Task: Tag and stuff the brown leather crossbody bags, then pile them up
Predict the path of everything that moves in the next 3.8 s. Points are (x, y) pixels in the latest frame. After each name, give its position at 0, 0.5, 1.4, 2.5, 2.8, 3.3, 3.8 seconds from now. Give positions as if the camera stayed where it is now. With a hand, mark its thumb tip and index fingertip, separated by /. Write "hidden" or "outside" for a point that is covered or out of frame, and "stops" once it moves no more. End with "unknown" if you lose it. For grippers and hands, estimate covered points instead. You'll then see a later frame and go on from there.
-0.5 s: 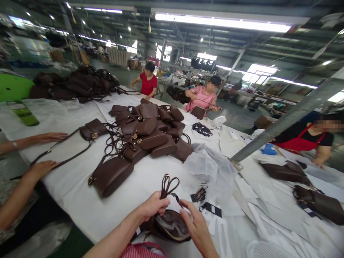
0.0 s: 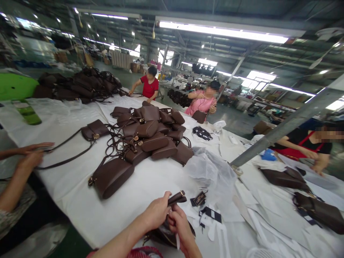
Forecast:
brown leather crossbody bag: (168, 231) (171, 226) (164, 233) (170, 233) (172, 232) (175, 228) (175, 222)
white paper strip: (177, 237) (175, 224) (172, 205) (173, 216) (173, 216) (183, 203) (185, 196)
left hand: (169, 209)/(173, 199) (170, 216)/(171, 186) (172, 203)/(168, 212) (171, 211)/(177, 212) (170, 211)/(175, 213) (172, 219)/(178, 210) (168, 197)/(169, 195)
right hand: (167, 211)/(166, 207) (174, 200)/(172, 205) (169, 213)/(169, 215) (175, 209)/(177, 204) (175, 206)/(173, 210) (185, 194)/(185, 197) (182, 201)/(183, 192)

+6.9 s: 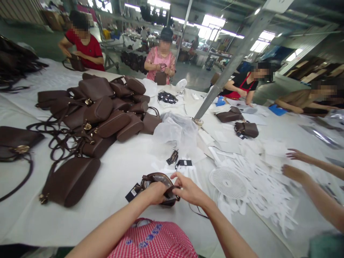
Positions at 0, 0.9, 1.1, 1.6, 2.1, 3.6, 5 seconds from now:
brown leather crossbody bag: (160, 189) (161, 196) (163, 194) (165, 195) (162, 197) (165, 195) (170, 202)
left hand: (165, 196)/(167, 193) (154, 183)/(158, 182) (155, 184)/(159, 184) (154, 185)/(159, 185) (152, 188)/(155, 190) (183, 212)/(185, 210) (150, 190)/(151, 195)
right hand: (176, 194)/(169, 184) (172, 207)/(171, 195) (176, 205)/(178, 196) (184, 200)/(182, 199) (179, 202)/(176, 200) (182, 211)/(179, 202) (186, 208)/(189, 210)

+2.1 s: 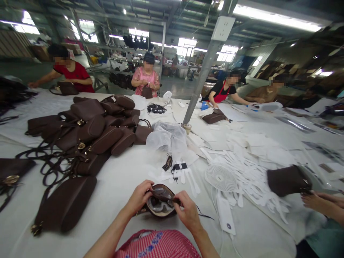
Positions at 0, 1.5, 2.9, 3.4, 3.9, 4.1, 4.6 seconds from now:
brown leather crossbody bag: (160, 201) (163, 200) (169, 205) (162, 210) (162, 213) stops
left hand: (150, 194)/(152, 195) (182, 213)/(184, 210) (148, 195)/(149, 200) (150, 205)/(151, 205) (149, 210)/(151, 205) (148, 213)/(151, 207) (148, 212)/(151, 208)
right hand: (177, 202)/(173, 202) (182, 212)/(177, 204) (185, 209)/(188, 210) (169, 203)/(166, 197) (161, 199)/(160, 204) (161, 201)/(159, 205) (163, 214)/(158, 209)

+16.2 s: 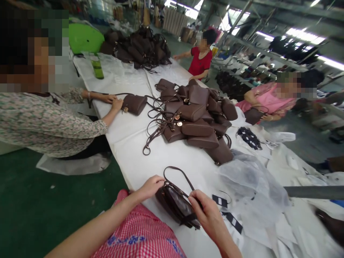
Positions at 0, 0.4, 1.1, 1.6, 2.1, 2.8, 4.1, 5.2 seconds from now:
black hang tag with white label: (189, 227) (181, 217) (184, 222) hidden hidden hidden hidden hidden
left hand: (164, 184)/(168, 184) (165, 192)/(168, 190) (167, 190)/(169, 186) (165, 183)/(167, 179) (164, 191)/(168, 185) (165, 188)/(168, 186) (165, 179)/(167, 175) (165, 180)/(166, 182)
right hand: (189, 197)/(189, 204) (175, 186)/(174, 192) (168, 188)/(164, 190) (172, 183)/(170, 186) (171, 182)/(170, 184) (173, 180)/(172, 183) (169, 179)/(167, 182) (169, 178)/(167, 181)

